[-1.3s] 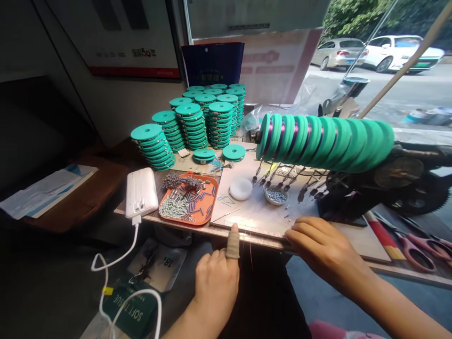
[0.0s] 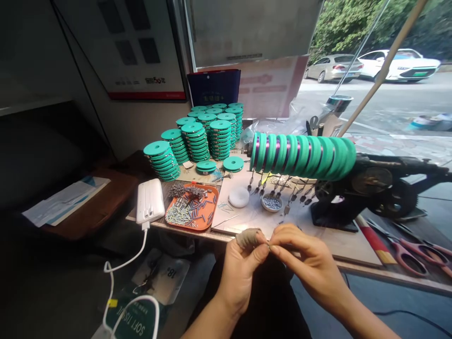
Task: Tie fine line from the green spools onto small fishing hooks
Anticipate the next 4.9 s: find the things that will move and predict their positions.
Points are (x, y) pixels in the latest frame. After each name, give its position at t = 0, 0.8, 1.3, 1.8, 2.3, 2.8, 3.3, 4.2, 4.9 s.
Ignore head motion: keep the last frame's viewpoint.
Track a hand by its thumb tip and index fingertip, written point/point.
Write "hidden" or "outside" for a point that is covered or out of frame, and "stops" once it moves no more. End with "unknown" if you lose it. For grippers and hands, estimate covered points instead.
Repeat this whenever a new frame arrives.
thin pink fishing line: (269, 244) (271, 248) (269, 247) (273, 252) (275, 248) (268, 252) (268, 257) (317, 288) (292, 259)
left hand: (270, 246)/(266, 242) (276, 252)/(272, 252) (278, 258)/(262, 232) (280, 258)/(276, 269) (275, 255)/(277, 263) (276, 257)/(277, 269) (277, 264)/(280, 275) (329, 304)/(322, 301) (297, 262)/(297, 261)
right hand: (273, 247)/(269, 252) (278, 250)/(276, 260) (275, 250)/(273, 261) (278, 251)/(281, 264) (286, 248)/(282, 244) (270, 253)/(271, 260) (269, 255)/(269, 262) outside/(295, 329) (295, 261)/(281, 240)

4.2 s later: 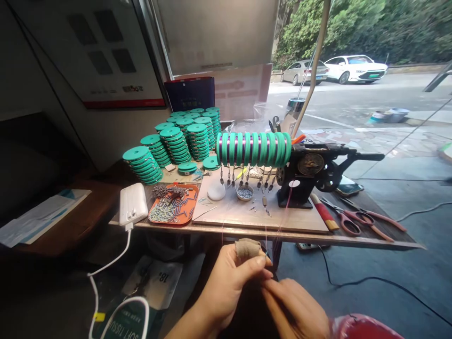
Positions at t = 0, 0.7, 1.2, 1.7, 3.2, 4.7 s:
thin pink fishing line: (268, 252) (252, 235) (259, 233) (270, 245) (260, 221) (279, 251)
left hand: (270, 258)/(268, 259) (254, 236)/(256, 236) (261, 240)/(261, 240) (269, 251)/(265, 255) (265, 239)/(270, 234) (280, 256)/(275, 256)
right hand: (264, 294)/(255, 289) (255, 236)/(247, 222) (261, 236)/(257, 229) (278, 260)/(269, 260) (260, 213)/(258, 216) (282, 269)/(280, 279)

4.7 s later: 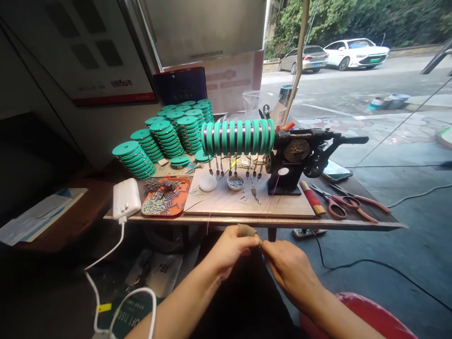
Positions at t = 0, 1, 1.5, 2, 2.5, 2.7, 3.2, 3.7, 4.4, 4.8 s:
thin pink fishing line: (263, 237) (236, 208) (258, 231) (263, 237) (227, 217) (237, 223) (239, 236) (241, 226) (245, 231) (233, 225)
left hand: (262, 241)/(258, 241) (243, 229)/(252, 221) (259, 237)/(256, 240) (263, 239)/(259, 240) (241, 235)/(250, 233) (243, 232)/(244, 238) (242, 233)/(243, 233) (241, 232)/(238, 234) (244, 234)/(244, 235) (234, 233)/(241, 226)
right hand: (266, 253)/(264, 263) (238, 207)/(241, 213) (273, 237)/(263, 239) (262, 253)/(265, 262) (223, 209)/(227, 214) (236, 214)/(235, 218) (236, 245)/(235, 254) (238, 226)/(232, 227) (243, 242)/(244, 250) (226, 228)/(232, 236)

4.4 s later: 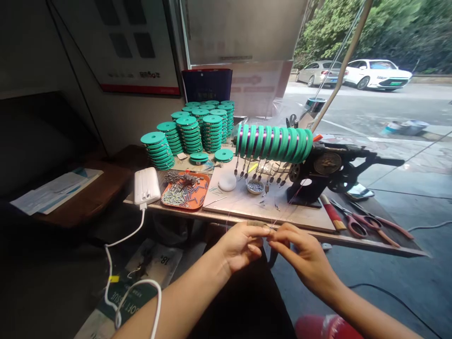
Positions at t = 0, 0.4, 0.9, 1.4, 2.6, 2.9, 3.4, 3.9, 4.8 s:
thin pink fishing line: (271, 231) (262, 222) (265, 229) (246, 206) (259, 226) (260, 233) (253, 217) (268, 230) (262, 227)
left hand: (271, 233)/(270, 234) (259, 231)/(266, 225) (264, 229)/(261, 231) (253, 227)/(262, 226) (264, 224)/(257, 229) (263, 229)/(259, 229) (259, 227)/(262, 230) (268, 232)/(263, 233) (259, 231)/(265, 229)
right hand: (269, 241)/(267, 249) (260, 223)/(264, 232) (272, 238)/(262, 238) (244, 202)/(249, 208) (267, 233)/(259, 235) (263, 249)/(259, 259) (247, 207)/(249, 209) (262, 239)/(263, 254) (265, 233)/(265, 244)

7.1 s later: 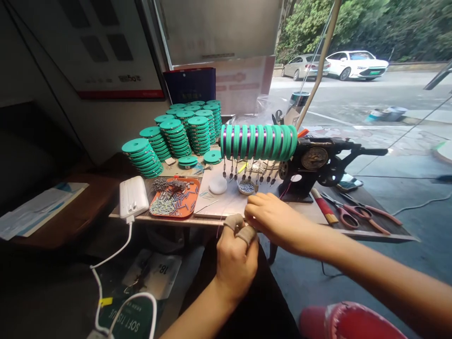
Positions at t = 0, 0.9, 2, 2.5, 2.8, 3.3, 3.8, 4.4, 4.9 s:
thin pink fishing line: (246, 218) (265, 238) (274, 226) (268, 234) (271, 240) (272, 236) (274, 234) (273, 234) (270, 235)
left hand: (253, 234)/(262, 230) (263, 240)/(260, 240) (267, 240)/(266, 244) (268, 239)/(265, 241) (272, 241)/(268, 242) (276, 245)/(271, 241) (277, 244)/(272, 242) (274, 242)/(272, 240) (265, 252)/(271, 242)
right hand: (250, 218)/(253, 226) (272, 256)/(262, 254) (281, 231)/(278, 234) (271, 238)/(270, 239) (280, 250)/(276, 250) (288, 241)/(270, 236) (291, 241)/(272, 235) (274, 234)/(271, 236) (271, 235)/(269, 239)

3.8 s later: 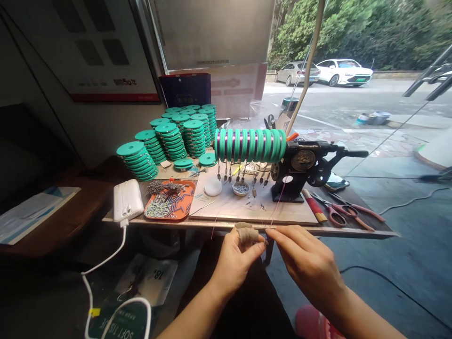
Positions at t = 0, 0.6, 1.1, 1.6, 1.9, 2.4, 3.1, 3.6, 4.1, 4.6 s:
thin pink fishing line: (266, 234) (265, 233) (263, 235) (262, 235) (259, 237) (260, 234) (268, 226) (245, 228) (205, 211) (233, 252)
left hand: (269, 243)/(265, 241) (266, 241)/(264, 240) (258, 251)/(263, 241) (257, 251)/(261, 240) (261, 247)/(259, 240) (265, 240)/(262, 239) (266, 229)/(265, 238) (241, 228)/(233, 234) (215, 212)/(206, 216) (223, 233)/(224, 239)
right hand: (282, 239)/(264, 234) (266, 233)/(264, 236) (263, 235)/(262, 239) (264, 235)/(262, 240) (259, 237)/(257, 242) (259, 250)/(253, 252) (276, 219)/(275, 227) (257, 230)/(255, 237) (192, 225)/(191, 226) (241, 261)/(239, 263)

